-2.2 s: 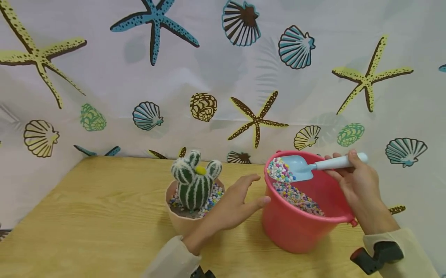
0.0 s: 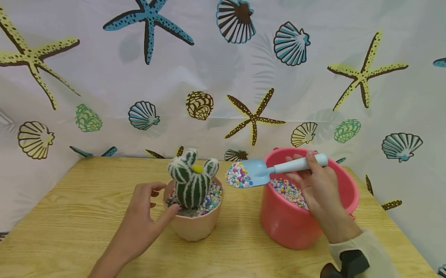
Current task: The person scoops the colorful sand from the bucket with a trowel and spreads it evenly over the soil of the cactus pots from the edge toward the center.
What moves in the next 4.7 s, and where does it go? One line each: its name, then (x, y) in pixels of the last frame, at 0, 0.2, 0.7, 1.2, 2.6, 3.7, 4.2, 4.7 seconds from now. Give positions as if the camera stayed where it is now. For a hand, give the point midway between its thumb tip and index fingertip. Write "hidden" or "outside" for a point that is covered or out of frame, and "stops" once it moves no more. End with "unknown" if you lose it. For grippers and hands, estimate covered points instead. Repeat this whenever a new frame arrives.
light blue trowel: (272, 170) (269, 171) (263, 172) (259, 172) (258, 171) (254, 172) (254, 170) (249, 171)
left hand: (167, 188) (164, 184) (172, 182) (175, 188) (181, 187) stops
right hand: (287, 149) (284, 149) (278, 150) (274, 150) (268, 148) (264, 148) (262, 148) (256, 148)

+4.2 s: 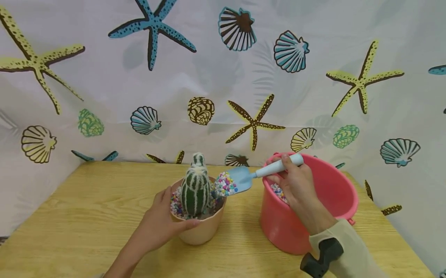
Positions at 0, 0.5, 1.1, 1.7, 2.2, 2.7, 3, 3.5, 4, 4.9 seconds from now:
light blue trowel: (254, 175) (250, 175) (246, 171) (239, 175) (243, 172) (251, 168) (258, 167) (279, 161) (294, 162) (309, 164)
left hand: (179, 193) (180, 194) (177, 195) (178, 195) (177, 196) (174, 197) (173, 200) (179, 209) (199, 215) (226, 199)
right hand: (263, 152) (257, 152) (249, 145) (241, 148) (246, 147) (254, 143) (264, 141) (288, 137) (303, 137) (318, 138)

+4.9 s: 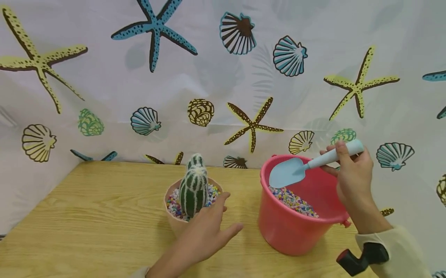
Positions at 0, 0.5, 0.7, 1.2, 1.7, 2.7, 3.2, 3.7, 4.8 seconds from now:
light blue trowel: (307, 166) (313, 173) (316, 176) (320, 179) (321, 184) (313, 189) (312, 188) (306, 185) (310, 177)
left hand: (225, 200) (240, 188) (247, 185) (259, 180) stops
right hand: (315, 140) (315, 148) (316, 150) (314, 154) (308, 157) (302, 160) (300, 159) (304, 157) (319, 156)

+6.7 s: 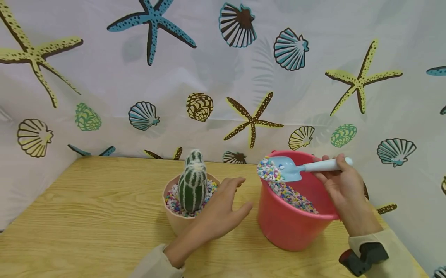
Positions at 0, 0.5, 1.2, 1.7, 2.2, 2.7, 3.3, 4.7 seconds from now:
light blue trowel: (301, 168) (290, 171) (275, 174) (265, 176) (260, 176) (255, 176) stops
left hand: (235, 185) (225, 189) (208, 197) (190, 202) (173, 197) (171, 192) (171, 193) (176, 189)
right hand: (316, 150) (305, 151) (291, 152) (282, 152) (276, 153) (270, 152) stops

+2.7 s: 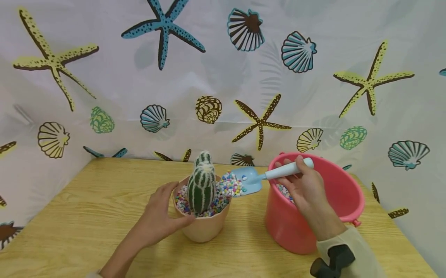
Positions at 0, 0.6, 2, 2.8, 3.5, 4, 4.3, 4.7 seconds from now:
light blue trowel: (263, 177) (263, 175) (263, 175) (262, 174) (261, 171) (252, 173) (247, 173) (246, 172)
right hand: (278, 154) (278, 153) (278, 153) (277, 152) (272, 149) (258, 147) (249, 143) (246, 145)

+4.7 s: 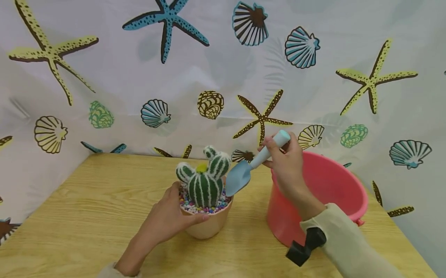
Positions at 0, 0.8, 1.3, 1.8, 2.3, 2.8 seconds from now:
light blue trowel: (251, 166) (272, 158) (297, 156) (324, 157) (330, 170) (322, 185)
right hand: (251, 140) (277, 131) (307, 130) (333, 131) (333, 143) (317, 157)

